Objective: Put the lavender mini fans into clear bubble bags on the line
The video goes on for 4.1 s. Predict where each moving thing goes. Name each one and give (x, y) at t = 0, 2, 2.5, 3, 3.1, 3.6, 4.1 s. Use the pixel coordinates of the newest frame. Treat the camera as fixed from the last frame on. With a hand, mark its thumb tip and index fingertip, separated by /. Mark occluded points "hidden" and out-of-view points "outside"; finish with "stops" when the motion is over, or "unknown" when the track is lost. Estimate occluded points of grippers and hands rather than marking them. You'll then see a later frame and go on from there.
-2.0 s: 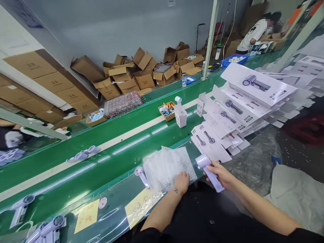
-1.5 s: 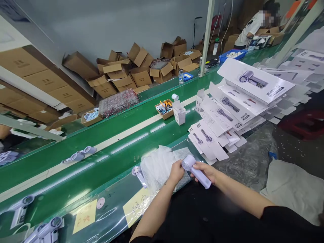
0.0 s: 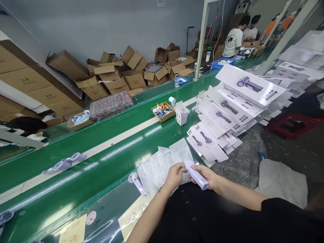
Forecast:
lavender mini fan: (196, 176) (184, 161) (172, 161) (162, 162) (168, 164) (171, 163) (182, 143)
clear bubble bag: (182, 157) (183, 158) (170, 159) (159, 159) (167, 162) (169, 161) (182, 141)
white printed fan box: (251, 86) (251, 86) (246, 37) (185, 156) (184, 157) (185, 148) (187, 153)
left hand: (183, 170)/(185, 172) (179, 154)/(175, 151) unknown
right hand: (193, 167)/(191, 169) (197, 102)/(196, 95) (235, 66)/(257, 16) (191, 162)/(177, 148) (190, 161)/(177, 147) (186, 157)/(183, 143) (185, 160)/(186, 146)

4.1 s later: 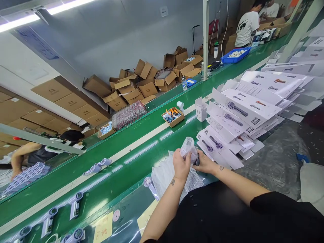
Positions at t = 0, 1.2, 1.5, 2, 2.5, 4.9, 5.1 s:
lavender mini fan: (188, 150) (180, 125) (178, 121) hidden hidden hidden hidden
lavender mini fan: (151, 187) (149, 186) (147, 185) (163, 164) (209, 184) hidden (191, 183)
clear bubble bag: (188, 147) (179, 124) (178, 121) hidden hidden hidden hidden
white printed fan box: (195, 159) (184, 130) (182, 126) (190, 119) stops
white printed fan box: (235, 108) (235, 108) (235, 108) (235, 108) (235, 108) (230, 116) (217, 97)
left hand: (189, 153)/(185, 152) (155, 187)/(148, 193) (154, 187)/(154, 192) (169, 167)/(171, 165) (192, 188)/(195, 190) unknown

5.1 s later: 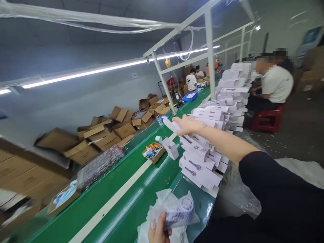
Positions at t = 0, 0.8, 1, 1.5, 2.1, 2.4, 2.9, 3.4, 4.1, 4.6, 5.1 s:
lavender mini fan: (177, 213) (163, 205) (165, 205) (171, 200) (180, 208) (167, 188) (154, 160) hidden hidden hidden hidden
lavender mini fan: hidden hidden hidden hidden outside outside hidden hidden (203, 214) (199, 214) (200, 212)
clear bubble bag: (174, 211) (162, 204) (163, 205) (169, 199) (179, 207) (165, 186) (153, 159) hidden hidden hidden hidden
white printed fan box: (178, 130) (188, 205) (186, 204) (187, 210) (181, 205) (166, 189) (156, 163) (162, 159) stops
left hand: (164, 213)/(161, 214) (150, 210)/(149, 212) (151, 212)/(150, 214) (167, 211)/(163, 213) (186, 220)/(182, 206) (158, 225)/(157, 221) unknown
right hand: (178, 135)/(174, 120) (193, 208)/(184, 204) (188, 195)/(180, 191) (188, 203)/(179, 199) (189, 222)/(180, 205) (172, 195)/(166, 182) (159, 163)/(154, 157) (154, 181)/(156, 178) (192, 207)/(191, 206) (187, 211)/(187, 206) (188, 203)/(189, 200)

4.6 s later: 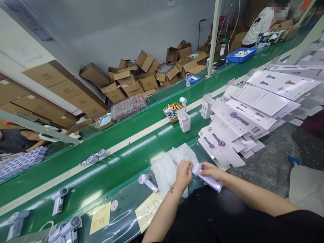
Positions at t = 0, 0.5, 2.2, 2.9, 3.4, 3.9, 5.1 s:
lavender mini fan: (207, 178) (207, 177) (212, 178) (204, 168) (195, 164) (164, 155) (185, 158)
clear bubble bag: (185, 158) (187, 155) (199, 168) (205, 168) (193, 162) (165, 156) (185, 156)
white printed fan box: (263, 101) (263, 101) (263, 101) (263, 101) (247, 91) (184, 134) (185, 155)
left hand: (190, 165)/(192, 166) (195, 174)/(198, 172) (200, 176)/(202, 175) (201, 166)/(198, 160) (185, 157)/(184, 159) (152, 155)/(152, 156) (191, 166)/(192, 159)
right hand: (199, 173)/(198, 168) (201, 168)/(202, 165) (209, 172)/(209, 172) (212, 151)/(212, 153) (239, 82)/(240, 80) (197, 139)/(191, 134) (193, 164)/(190, 154)

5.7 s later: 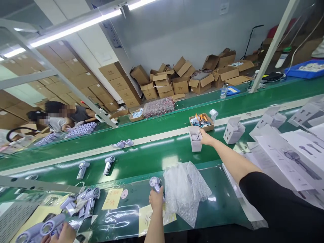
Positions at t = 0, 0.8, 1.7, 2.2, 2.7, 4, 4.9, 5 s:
lavender mini fan: (155, 185) (220, 187) (245, 227) outside outside (233, 238) (245, 240) (243, 229)
clear bubble bag: (200, 182) (198, 181) hidden hidden (208, 200) (214, 187) (232, 222) (231, 214)
white printed fan box: (195, 140) (229, 142) stops
left hand: (161, 186)/(156, 189) (205, 197)/(204, 194) unknown
right hand: (202, 143)/(198, 134) (217, 179)/(217, 177) (232, 218)/(223, 203) (241, 224)/(233, 212) (232, 226)/(226, 213) (224, 213)/(229, 212) (241, 217)/(245, 220) (244, 212)/(247, 215)

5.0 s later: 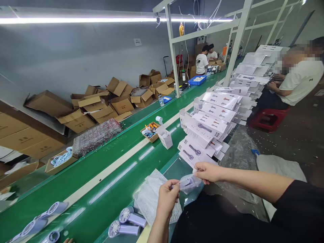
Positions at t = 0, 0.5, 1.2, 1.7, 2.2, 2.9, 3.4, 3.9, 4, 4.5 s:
lavender mini fan: (188, 184) (180, 177) (140, 208) (148, 216) (144, 205) (178, 187) (157, 152) (152, 144) (151, 145) hidden
lavender mini fan: (132, 217) (132, 217) (132, 217) (132, 217) (132, 217) (132, 217) (132, 217) (129, 218) (129, 220) (173, 177)
clear bubble bag: (188, 184) (178, 177) (136, 209) (146, 215) (141, 206) (177, 187) (157, 151) (151, 144) (151, 145) hidden
white printed fan box: (201, 128) (195, 125) (174, 161) (181, 185) (177, 180) (180, 188) (156, 153) (152, 147) stops
left hand: (154, 197)/(157, 187) (170, 175)/(169, 176) (124, 216)/(121, 221) (132, 222)/(130, 223) (132, 210)/(132, 215) (181, 192)/(179, 185) (143, 204)/(142, 206) outside outside (167, 196)/(166, 193)
right hand: (194, 176)/(196, 176) (182, 132)/(181, 124) (158, 153)/(164, 148) (184, 184)/(174, 178) (180, 176)/(170, 166) (186, 197)/(178, 184) (163, 154)/(157, 145) (156, 146)/(153, 139) (155, 149)/(154, 144) (168, 177)/(169, 175)

